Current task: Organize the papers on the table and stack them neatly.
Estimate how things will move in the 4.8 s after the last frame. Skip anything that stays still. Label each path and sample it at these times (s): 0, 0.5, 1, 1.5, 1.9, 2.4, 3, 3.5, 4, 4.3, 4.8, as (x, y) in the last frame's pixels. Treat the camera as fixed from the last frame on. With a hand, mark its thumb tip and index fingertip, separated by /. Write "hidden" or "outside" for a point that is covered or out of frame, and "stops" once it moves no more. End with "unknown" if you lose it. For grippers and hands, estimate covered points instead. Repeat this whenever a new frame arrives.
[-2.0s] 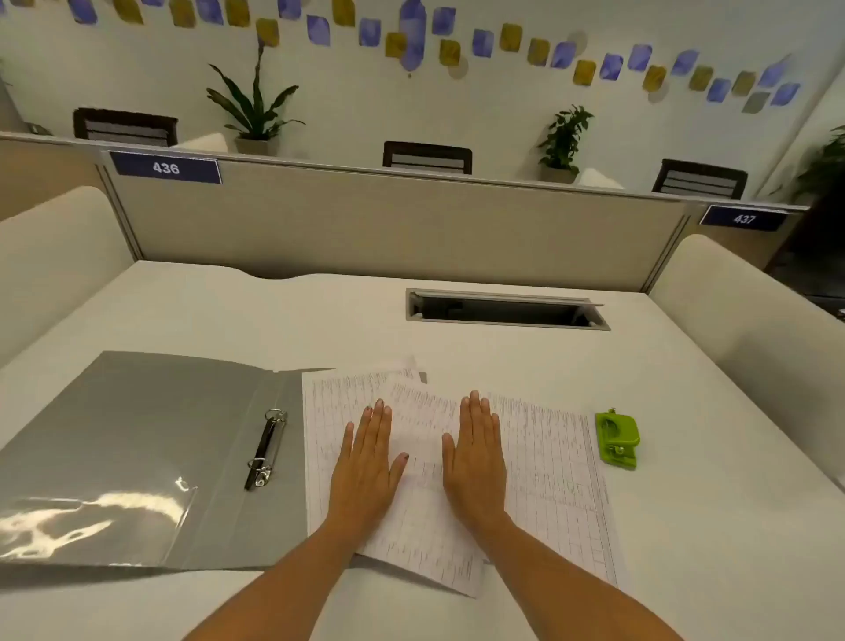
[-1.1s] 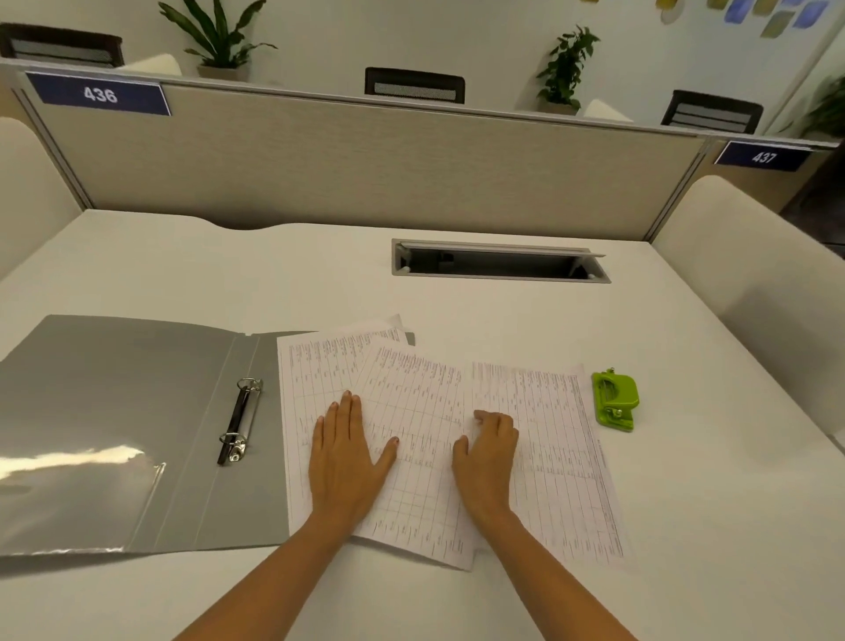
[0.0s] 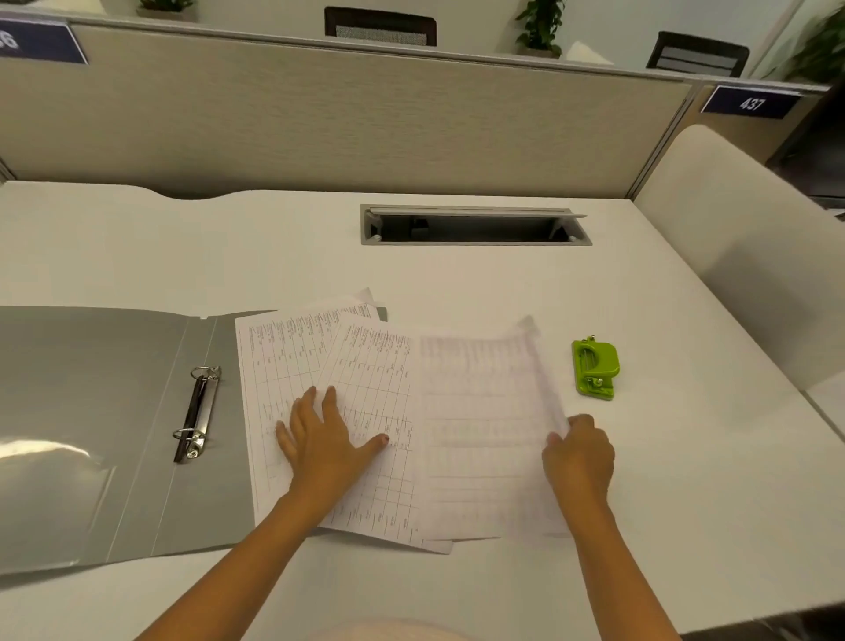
printed paper sheet: (491, 434) (420, 343) (315, 407) (290, 430) (282, 433) (271, 435) (280, 444) hidden hidden hidden hidden
printed paper sheet: (376, 423) (376, 423) (376, 423) (411, 416) (408, 415) (401, 424) (385, 295) (290, 430) (306, 440) stops
printed paper sheet: (281, 370) (281, 370) (281, 370) (281, 370) (281, 370) (281, 370) (281, 370) (281, 370) (281, 370) (372, 358) (401, 325)
left hand: (385, 427)/(325, 381) (331, 359)/(344, 357) (255, 407)/(260, 390) (229, 435)/(237, 422) (222, 437)/(228, 421) (211, 439)/(218, 427) (225, 440)/(234, 433) (151, 431)/(212, 425) (226, 447)/(226, 423) (226, 447)/(227, 424) (228, 447)/(232, 428)
right hand: (552, 435)/(569, 430) (529, 352)/(523, 347) (439, 421)/(448, 405) (411, 441)/(470, 432) (412, 436)/(466, 410) (437, 430)/(457, 409) (460, 286)/(465, 268) (361, 385)/(366, 370) (397, 394)/(416, 371) (392, 411)/(424, 398) (463, 320)/(465, 324)

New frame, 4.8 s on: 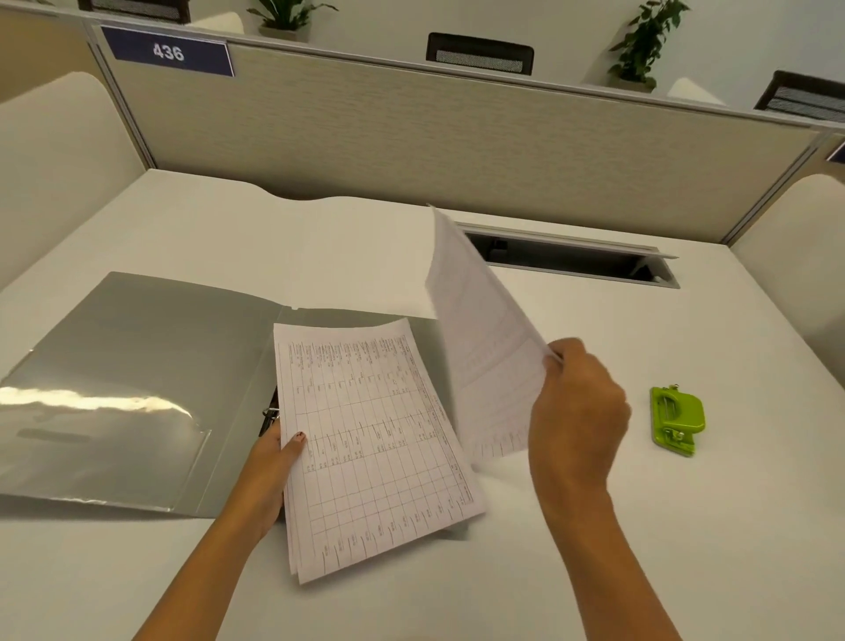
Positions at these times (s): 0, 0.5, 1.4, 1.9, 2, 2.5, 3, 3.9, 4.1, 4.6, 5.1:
printed paper sheet: (372, 441) (384, 510) hidden hidden hidden hidden hidden hidden hidden hidden hidden
printed paper sheet: (486, 344) (364, 355) (416, 414) (558, 285) (570, 322) (589, 342) (576, 350) (512, 335) (528, 355) (550, 363) (585, 359)
left hand: (307, 431)/(310, 414) (307, 424)/(319, 446) (369, 411)/(353, 374) (476, 304)/(472, 282) (488, 300)/(489, 290) (511, 316)/(505, 295) (506, 348)/(493, 325) (456, 354)/(456, 340) (436, 340)/(443, 324) (463, 332)/(471, 325) (482, 341)/(485, 323)
right hand: (559, 349)/(558, 353) (461, 386)/(470, 377) (487, 408)/(513, 395) (615, 331)/(619, 331) (630, 340)/(642, 337) (660, 376)/(660, 371) (622, 403)/(625, 383) (545, 418)/(554, 391) (574, 420)/(584, 399) (637, 394)/(633, 378) (643, 412)/(659, 394)

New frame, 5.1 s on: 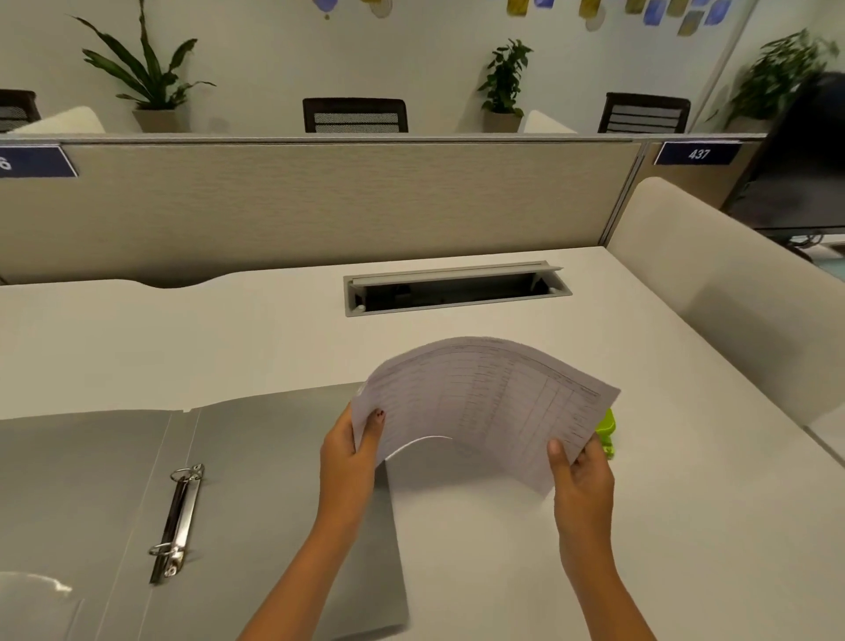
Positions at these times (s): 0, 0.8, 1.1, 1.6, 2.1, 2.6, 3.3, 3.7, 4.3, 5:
printed paper sheet: (478, 403) (449, 405) (437, 394) (439, 377) (420, 380) (459, 362) (473, 383) (474, 382) (471, 390) (462, 416)
left hand: (378, 408)/(381, 386) (327, 387)/(350, 356) (320, 367)/(350, 342) (343, 327)/(368, 313) (338, 359)/(278, 309) (379, 385)/(383, 365) (394, 417)/(397, 393) (397, 417)/(399, 394) (402, 405)/(407, 389) (404, 417)/(410, 406)
right hand: (550, 437)/(561, 413) (527, 448)/(595, 410) (509, 422)/(583, 375) (499, 376)/(549, 341) (496, 388)/(496, 398) (520, 396)/(530, 383) (519, 427)/(531, 411) (518, 429)/(530, 413) (531, 432)/(528, 429) (530, 430)/(537, 422)

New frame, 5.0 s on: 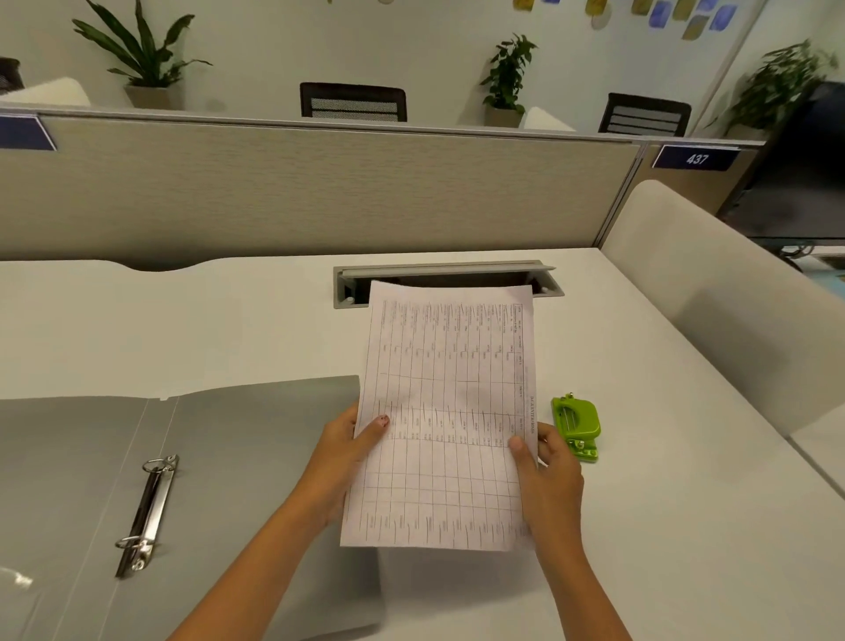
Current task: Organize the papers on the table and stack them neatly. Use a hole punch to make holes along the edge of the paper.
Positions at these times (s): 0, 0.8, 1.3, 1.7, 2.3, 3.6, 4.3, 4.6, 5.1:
printed paper sheet: (446, 415) (446, 406) (431, 422) (434, 446) (447, 457) (459, 469) (461, 473) stops
green hole punch: (577, 426) (577, 426) (568, 420) (532, 435) (534, 444) stops
left hand: (387, 414)/(393, 403) (384, 416)/(393, 409) (379, 433)/(383, 429) (380, 451)/(385, 449) (390, 460)/(398, 453) (402, 468)/(406, 460) (404, 477)/(409, 470) stops
right hand: (515, 432)/(522, 424) (573, 432)/(571, 409) (581, 430)/(588, 404) (543, 444)/(546, 414) (529, 429)/(542, 434) (530, 427)/(542, 439) (528, 433)/(540, 437) (527, 432)/(539, 437) (523, 442)/(542, 440)

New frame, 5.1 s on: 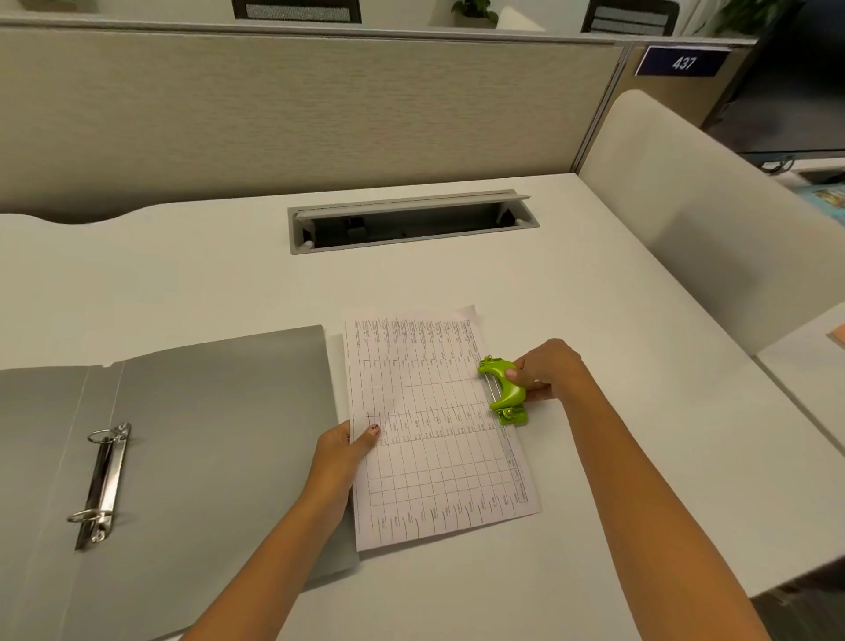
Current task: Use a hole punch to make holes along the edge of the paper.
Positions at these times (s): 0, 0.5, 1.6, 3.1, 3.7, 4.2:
printed paper sheet: (433, 423) (431, 426) (430, 423) (427, 425) (399, 420) (358, 368)
left hand: (378, 427)/(383, 421) (379, 428)/(383, 423) (380, 428)/(383, 424) (378, 427)/(382, 423) (347, 428)/(352, 421) (307, 408)/(309, 395)
right hand: (498, 381)/(517, 377) (511, 376)/(517, 372) (506, 388)/(524, 383) (506, 381)/(511, 378) (517, 369)/(528, 366) (448, 355)/(451, 352)

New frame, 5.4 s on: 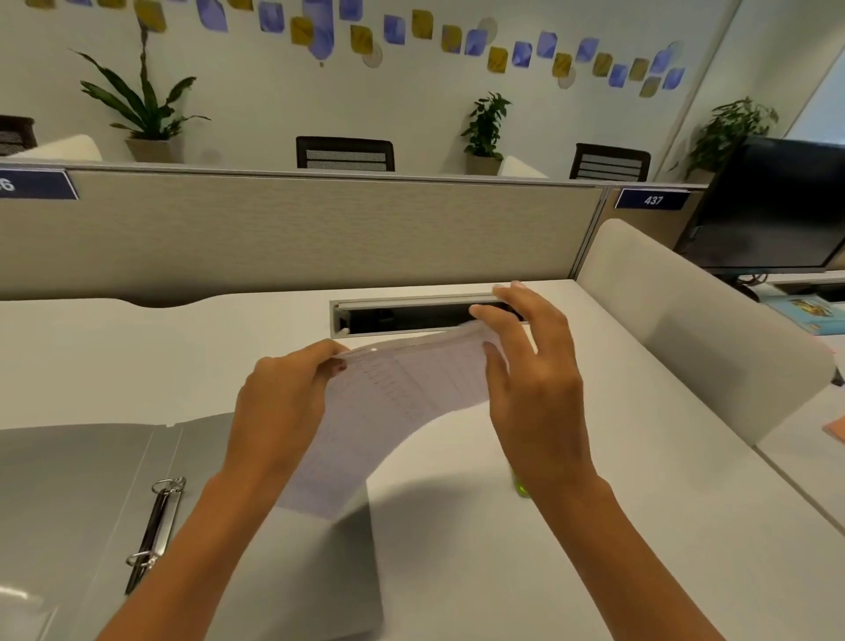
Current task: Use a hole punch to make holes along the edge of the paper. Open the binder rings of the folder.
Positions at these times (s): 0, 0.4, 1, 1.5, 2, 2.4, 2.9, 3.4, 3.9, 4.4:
printed paper sheet: (389, 403) (380, 413) (427, 472) (446, 493) stops
left hand: (339, 364)/(349, 355) (306, 391)/(321, 379) (357, 463)/(355, 462) (368, 488)/(369, 483) (366, 495)/(361, 481) (359, 509)/(361, 488) (338, 521)/(345, 500) (218, 536)/(226, 526) (113, 553)/(119, 538) (144, 544)/(142, 546)
right hand: (487, 340)/(491, 305) (463, 408)/(499, 372) (497, 477)/(501, 467) (515, 496)/(521, 488) (515, 494)/(523, 480) (496, 515)/(505, 483) (475, 503)/(471, 481) (376, 499)/(371, 479) (206, 536)/(197, 529) (158, 544)/(156, 543)

